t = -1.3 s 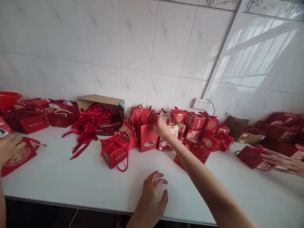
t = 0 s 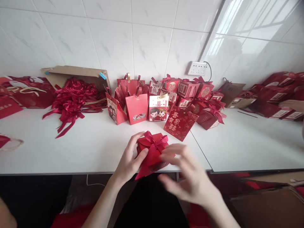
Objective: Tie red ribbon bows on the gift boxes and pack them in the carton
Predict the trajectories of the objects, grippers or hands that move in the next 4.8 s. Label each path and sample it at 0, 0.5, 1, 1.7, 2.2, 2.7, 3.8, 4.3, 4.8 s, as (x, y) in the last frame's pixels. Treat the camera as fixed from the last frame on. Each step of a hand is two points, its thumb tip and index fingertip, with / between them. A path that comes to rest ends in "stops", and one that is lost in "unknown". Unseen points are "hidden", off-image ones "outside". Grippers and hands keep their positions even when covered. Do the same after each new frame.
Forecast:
red gift box with ribbon bow and red cord handle: (152, 152) (160, 155) (161, 155) (160, 157) (161, 157) (182, 161) hidden hidden hidden
left hand: (148, 146)/(146, 133) (147, 148)/(152, 136) (149, 140)/(146, 146) (147, 146)/(139, 158) (147, 145)/(140, 156) (201, 194)/(199, 211) unknown
right hand: (162, 173)/(159, 156) (156, 188)/(148, 182) (171, 137)/(174, 147) (174, 142)/(179, 153) (182, 162)/(178, 140) (187, 169)/(211, 152) unknown

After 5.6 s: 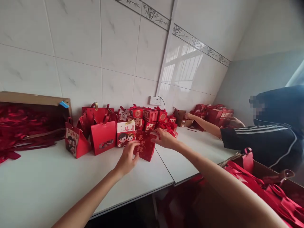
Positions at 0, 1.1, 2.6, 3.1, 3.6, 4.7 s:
red floral gift bag with gold calligraphy: (145, 146) (138, 169) (137, 170) (137, 170) (138, 169) (169, 193)
left hand: (137, 152)/(140, 146) (136, 155)/(130, 158) (141, 145)/(140, 149) (138, 153)/(143, 144) (137, 156)/(133, 135) (160, 212)/(153, 181)
right hand: (153, 139)/(154, 135) (144, 151)/(142, 152) (143, 153)/(141, 155) (145, 151)/(142, 156) (145, 159)/(147, 148) (185, 178)/(179, 167)

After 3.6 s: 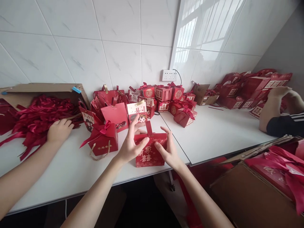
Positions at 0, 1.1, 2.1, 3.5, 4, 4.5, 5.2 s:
red floral gift bag with gold calligraphy: (150, 149) (186, 177) (171, 166) hidden outside hidden hidden
red gift box with ribbon bow and gold rope handle: (104, 139) (104, 139) (104, 139) (104, 139) (104, 139) (104, 139) (121, 148)
left hand: (147, 138)/(141, 117) (173, 198)/(165, 164) (165, 178)/(156, 156) (247, 186)/(251, 161) (206, 177)/(218, 157) (84, 139)/(80, 134) (106, 143)/(103, 138)
right hand: (157, 141)/(158, 130) (205, 166)/(197, 152) (190, 186)/(202, 150) unknown

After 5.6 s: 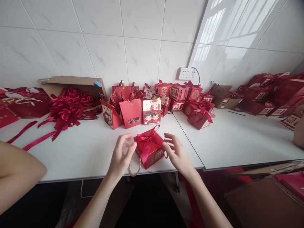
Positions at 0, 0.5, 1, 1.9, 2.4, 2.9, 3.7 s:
left hand: (136, 142)/(134, 135) (145, 137)/(144, 138) (150, 140)/(149, 142) (138, 139)/(127, 151) (136, 141)/(127, 153) unknown
right hand: (162, 143)/(162, 136) (148, 159)/(143, 159) (142, 171)/(138, 170) (152, 130)/(158, 137) (159, 138)/(164, 148) (167, 139)/(169, 155) (176, 142)/(178, 157)

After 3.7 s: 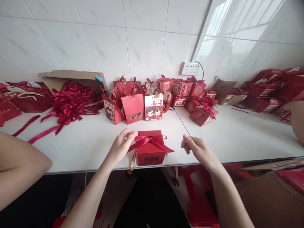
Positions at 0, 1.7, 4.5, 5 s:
red gift box with ribbon bow and gold rope handle: (151, 148) (294, 219) hidden hidden
red gift box with ribbon bow and cream double-happiness panel: (202, 115) (202, 115) (164, 136) (166, 139)
left hand: (136, 131)/(135, 137) (254, 179)/(266, 168) (153, 167)/(159, 172) (165, 130)/(164, 126)
right hand: (178, 137)/(180, 152) outside/(300, 210) (163, 136)/(175, 125) (174, 125)/(174, 132)

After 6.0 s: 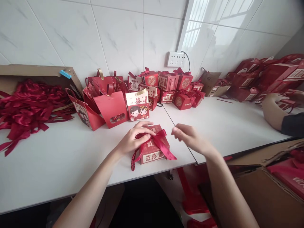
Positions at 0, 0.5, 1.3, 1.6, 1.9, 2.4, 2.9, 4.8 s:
red gift box with ribbon bow and cream double-happiness panel: (153, 146) (151, 146) (153, 145) (152, 145) (148, 145) (154, 145) (154, 147) (246, 176)
left hand: (149, 135)/(155, 137) (140, 132)/(128, 144) (139, 134)/(133, 145) (140, 134)/(132, 145) (143, 135)/(136, 146) (142, 136)/(135, 147) (142, 135)/(135, 147) (215, 174)/(220, 167)
right hand: (170, 131)/(175, 141) (162, 134)/(169, 142) (165, 134)/(170, 143) (167, 132)/(171, 140) (150, 141)/(145, 142) (139, 164)/(136, 165) (172, 128)/(176, 143) (285, 178)/(233, 174)

